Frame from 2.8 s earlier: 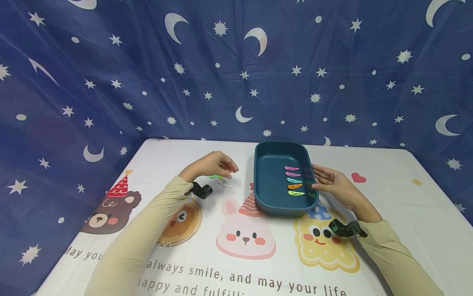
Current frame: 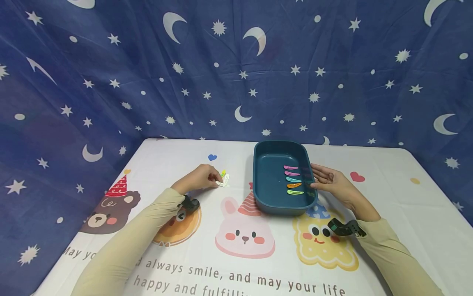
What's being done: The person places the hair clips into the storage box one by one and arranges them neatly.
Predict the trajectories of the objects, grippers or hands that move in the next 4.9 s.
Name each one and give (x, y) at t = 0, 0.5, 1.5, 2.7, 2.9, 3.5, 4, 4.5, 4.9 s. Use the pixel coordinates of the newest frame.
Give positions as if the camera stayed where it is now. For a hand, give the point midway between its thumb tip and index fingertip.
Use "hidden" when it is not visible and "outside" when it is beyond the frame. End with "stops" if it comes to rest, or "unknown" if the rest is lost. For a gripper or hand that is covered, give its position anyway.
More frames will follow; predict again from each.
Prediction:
white hair clip: (222, 184) (221, 183) (218, 178) (261, 148) (271, 147) (285, 149) (292, 156) (292, 161) (291, 163)
left hand: (219, 184) (218, 183) (213, 176) (257, 149) (266, 147) (280, 148) (288, 154) (288, 159) (286, 162)

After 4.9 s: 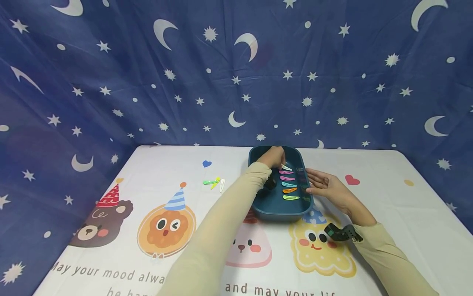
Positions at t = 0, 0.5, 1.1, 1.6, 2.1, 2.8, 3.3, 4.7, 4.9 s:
left hand: (281, 167) (278, 167) (277, 164) (275, 157) (260, 154) (234, 169) (214, 177) (207, 182) (206, 182)

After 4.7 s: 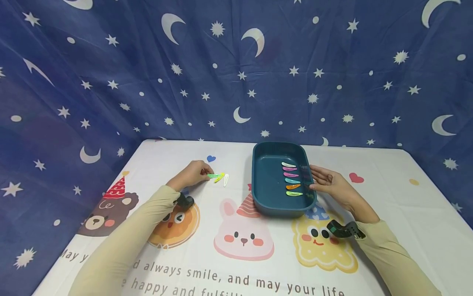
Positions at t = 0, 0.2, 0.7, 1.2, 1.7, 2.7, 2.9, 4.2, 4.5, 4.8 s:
green hair clip: (214, 176) (214, 176) (212, 175) (217, 169) (234, 163) (282, 177) (286, 180) (294, 197) stops
left hand: (211, 177) (210, 176) (209, 174) (212, 168) (232, 164) (277, 175) (281, 178) (290, 192) (288, 195) (287, 196)

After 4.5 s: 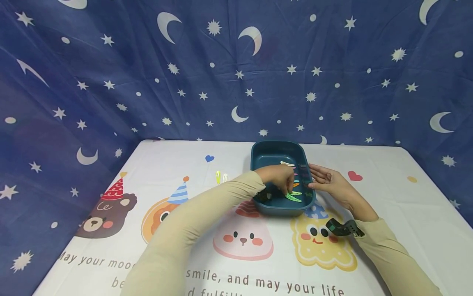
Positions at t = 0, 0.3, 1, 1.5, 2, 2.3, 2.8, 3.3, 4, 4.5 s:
left hand: (287, 194) (286, 195) (285, 191) (280, 179) (255, 163) (236, 162) (218, 170) (219, 174) (215, 177) (212, 177)

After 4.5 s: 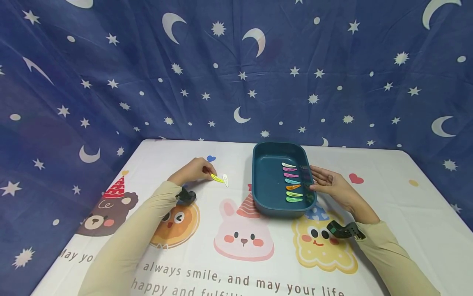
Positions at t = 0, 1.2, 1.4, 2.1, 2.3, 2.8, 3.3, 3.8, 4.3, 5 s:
yellow hair clip: (218, 178) (240, 157) (251, 157) (273, 161) (278, 165) (278, 171) (275, 178) stops
left hand: (213, 178) (234, 157) (245, 157) (268, 161) (273, 163) (272, 169) (271, 174) (268, 177) (271, 173) (259, 162)

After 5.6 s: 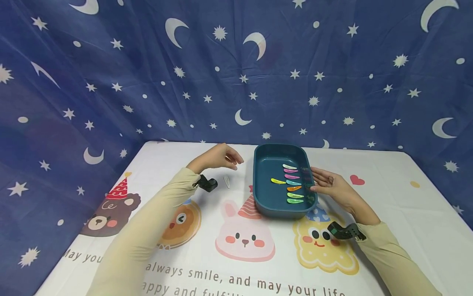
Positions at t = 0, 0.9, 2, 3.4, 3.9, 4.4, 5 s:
white hair clip: (227, 182) (227, 182) (229, 179) (265, 156) (278, 159) (280, 166) (277, 172)
left hand: (239, 167) (226, 180) (224, 178) (258, 156) (272, 158) (274, 164) (272, 171)

